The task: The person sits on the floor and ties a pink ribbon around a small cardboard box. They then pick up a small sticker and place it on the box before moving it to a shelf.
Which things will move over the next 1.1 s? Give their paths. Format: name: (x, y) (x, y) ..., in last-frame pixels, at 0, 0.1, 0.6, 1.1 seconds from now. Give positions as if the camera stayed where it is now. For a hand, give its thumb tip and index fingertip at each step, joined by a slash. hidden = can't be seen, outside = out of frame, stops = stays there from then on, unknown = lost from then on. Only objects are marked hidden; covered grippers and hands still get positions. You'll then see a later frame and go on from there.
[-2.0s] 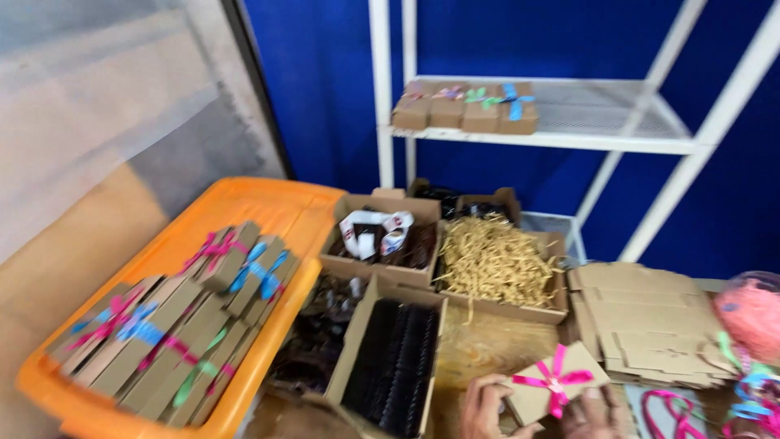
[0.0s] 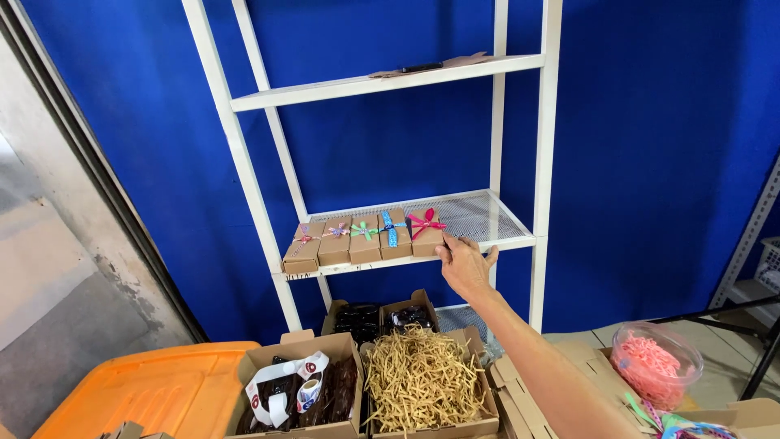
right hand: (441, 249)/(445, 236) (441, 248)/(445, 236) (440, 247)/(444, 230) (447, 356)/(456, 329)

